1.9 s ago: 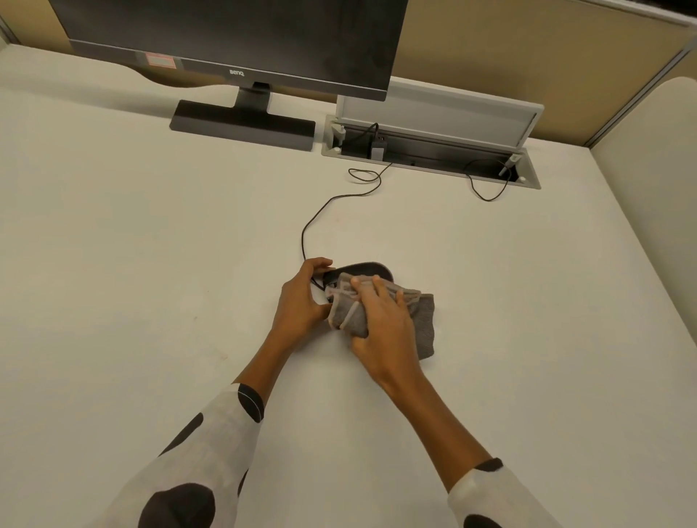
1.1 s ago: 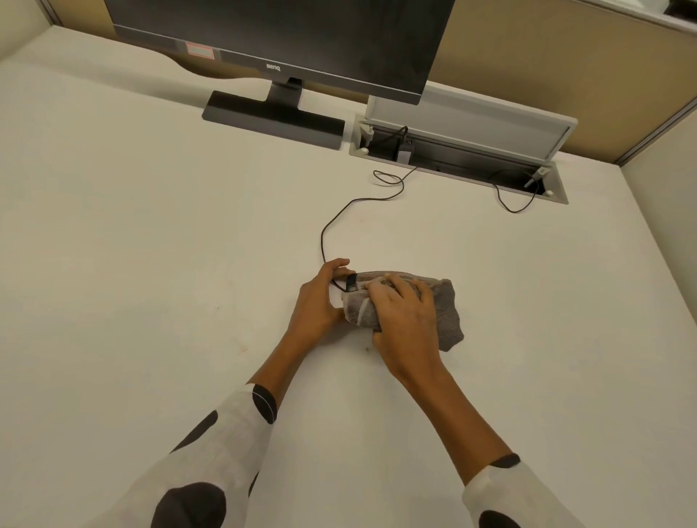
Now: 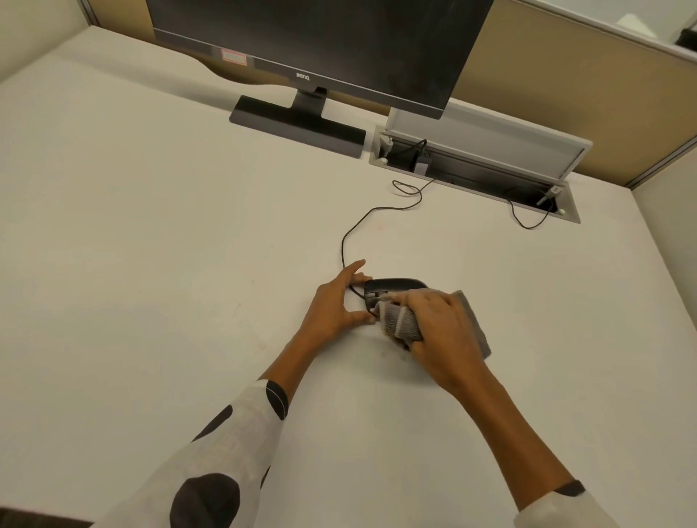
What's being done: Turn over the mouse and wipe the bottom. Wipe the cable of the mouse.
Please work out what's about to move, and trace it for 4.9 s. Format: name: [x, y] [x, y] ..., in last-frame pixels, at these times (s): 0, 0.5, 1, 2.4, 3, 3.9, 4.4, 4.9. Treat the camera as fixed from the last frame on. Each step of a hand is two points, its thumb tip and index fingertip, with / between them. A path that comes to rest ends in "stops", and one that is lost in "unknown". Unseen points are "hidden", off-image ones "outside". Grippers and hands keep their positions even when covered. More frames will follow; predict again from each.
black wired computer mouse: [394, 288] [395, 288] [407, 291] [412, 296] [405, 297] stops
gray cleaning cloth: [430, 319] [419, 320] [421, 331] [505, 317] [475, 335] [453, 246] [445, 235] [403, 237]
left hand: [375, 318]/[364, 263] [369, 310]/[361, 260] [354, 302]/[363, 263] [356, 318]/[370, 296] [384, 288]/[367, 262] [402, 335]/[385, 256] [408, 330]/[385, 290] [408, 322]/[384, 285]
right hand: [398, 334]/[392, 303] [375, 339]/[371, 306] [379, 353]/[366, 316] [504, 294]/[491, 281] [465, 314]/[448, 308] [452, 222]/[450, 205] [457, 214]/[463, 212] [400, 258]/[406, 231]

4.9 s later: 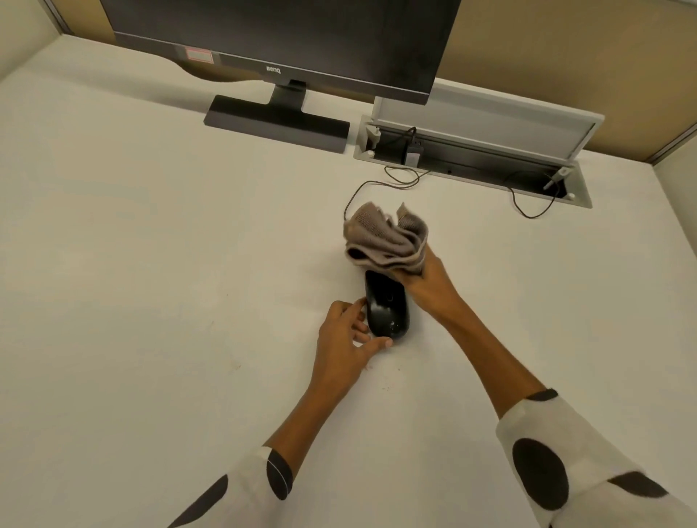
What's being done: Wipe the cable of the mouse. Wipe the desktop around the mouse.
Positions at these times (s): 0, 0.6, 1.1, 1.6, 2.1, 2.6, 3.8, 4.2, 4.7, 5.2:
black wired computer mouse: [387, 305] [390, 329] [390, 302] [390, 302] [394, 291] [322, 262] [315, 268] [308, 260] [344, 277] [380, 299]
gray cleaning cloth: [386, 240] [389, 294] [415, 344] [496, 314] [500, 265] [392, 299] [389, 264] [387, 340] [489, 343] [456, 245]
left hand: [393, 333]/[368, 292] [389, 337]/[380, 313] [362, 347]/[359, 331] [353, 303]/[351, 274] [413, 310]/[363, 249] [338, 264]/[288, 219] [327, 278]/[282, 229] [320, 275]/[277, 223] [353, 294]/[315, 238] [387, 313]/[348, 262]
right hand: [383, 264]/[389, 232] [389, 316]/[390, 281] [414, 369]/[411, 340] [520, 321]/[503, 296] [486, 255]/[516, 248] [374, 322]/[361, 276] [395, 291]/[393, 257] [373, 366]/[346, 354] [498, 321]/[467, 313] [464, 246]/[471, 236]

